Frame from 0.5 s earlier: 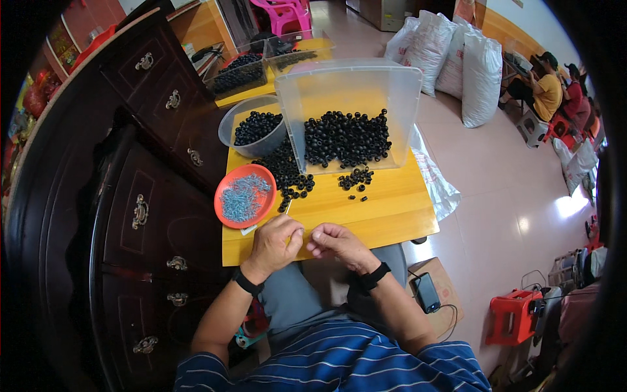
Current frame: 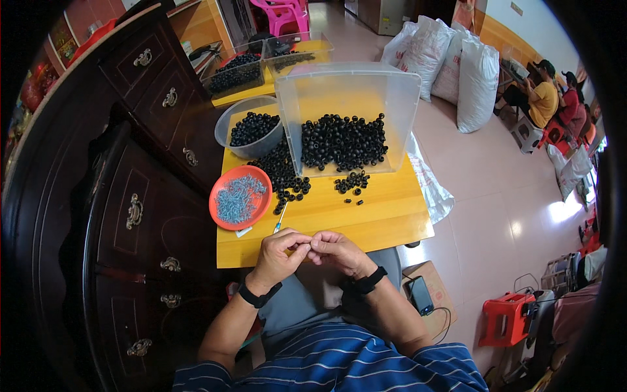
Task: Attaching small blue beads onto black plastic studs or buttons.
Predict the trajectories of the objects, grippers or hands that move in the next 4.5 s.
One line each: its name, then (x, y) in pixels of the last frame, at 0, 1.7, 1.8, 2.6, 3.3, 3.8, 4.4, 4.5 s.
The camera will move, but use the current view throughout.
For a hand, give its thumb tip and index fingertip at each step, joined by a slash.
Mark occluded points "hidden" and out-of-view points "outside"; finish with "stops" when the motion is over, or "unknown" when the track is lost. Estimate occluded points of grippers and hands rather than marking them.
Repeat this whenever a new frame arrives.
round black plastic button: hidden (333, 240) (332, 240) (339, 236) (355, 221) (346, 223) (327, 233) (326, 234)
small black plastic stud: (348, 201) (348, 201) (348, 201) (348, 201) (345, 201) (339, 222) (320, 234) (321, 235)
left hand: (307, 245)/(309, 239) (321, 245)/(322, 241) (322, 245)/(323, 240) (337, 239)/(335, 231) (340, 203)/(341, 196) (334, 224)/(332, 219) (315, 235)/(314, 231) (317, 236)/(316, 232)
right hand: (316, 239)/(311, 245) (339, 241)/(337, 235) (338, 242)/(336, 236) (345, 240)/(340, 236) (363, 221)/(355, 215) (354, 221)/(346, 217) (336, 231)/(328, 226) (333, 232)/(325, 227)

